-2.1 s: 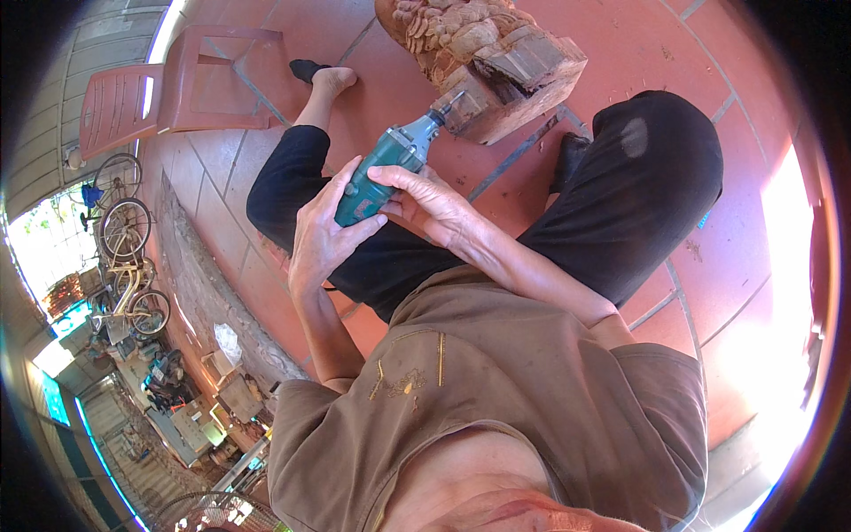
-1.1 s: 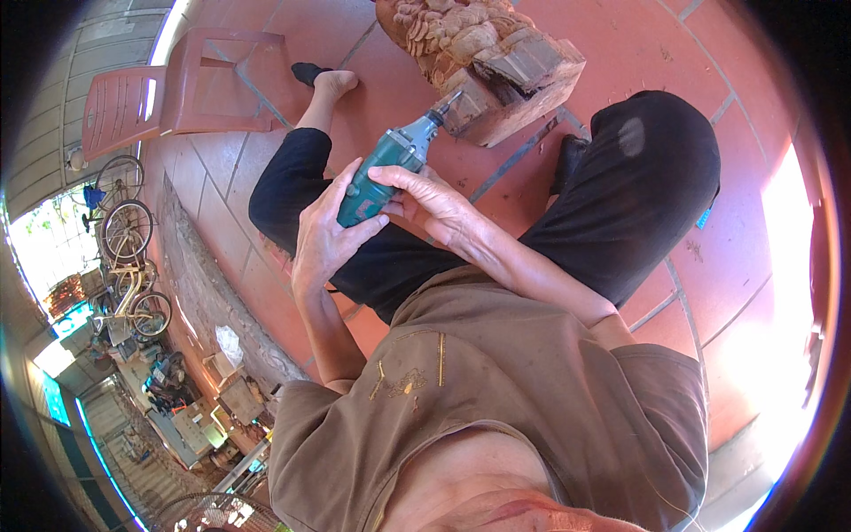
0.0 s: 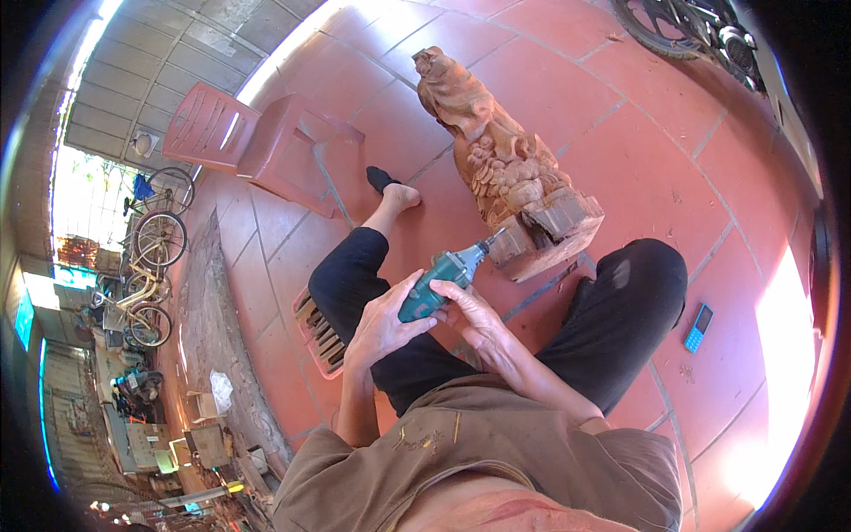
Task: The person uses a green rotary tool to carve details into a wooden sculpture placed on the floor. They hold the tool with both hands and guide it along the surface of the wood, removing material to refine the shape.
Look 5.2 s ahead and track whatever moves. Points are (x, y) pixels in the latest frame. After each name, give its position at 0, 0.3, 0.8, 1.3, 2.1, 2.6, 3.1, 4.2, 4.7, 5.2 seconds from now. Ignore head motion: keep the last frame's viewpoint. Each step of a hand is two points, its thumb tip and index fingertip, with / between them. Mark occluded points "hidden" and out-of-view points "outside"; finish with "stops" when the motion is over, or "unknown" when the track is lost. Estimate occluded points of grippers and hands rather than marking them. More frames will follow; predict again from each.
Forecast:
left hand: (433, 325)/(421, 272) (429, 328)/(413, 277) (409, 321)/(390, 286) (420, 339)/(391, 294) (413, 333)/(397, 288) (412, 331)/(399, 282) stops

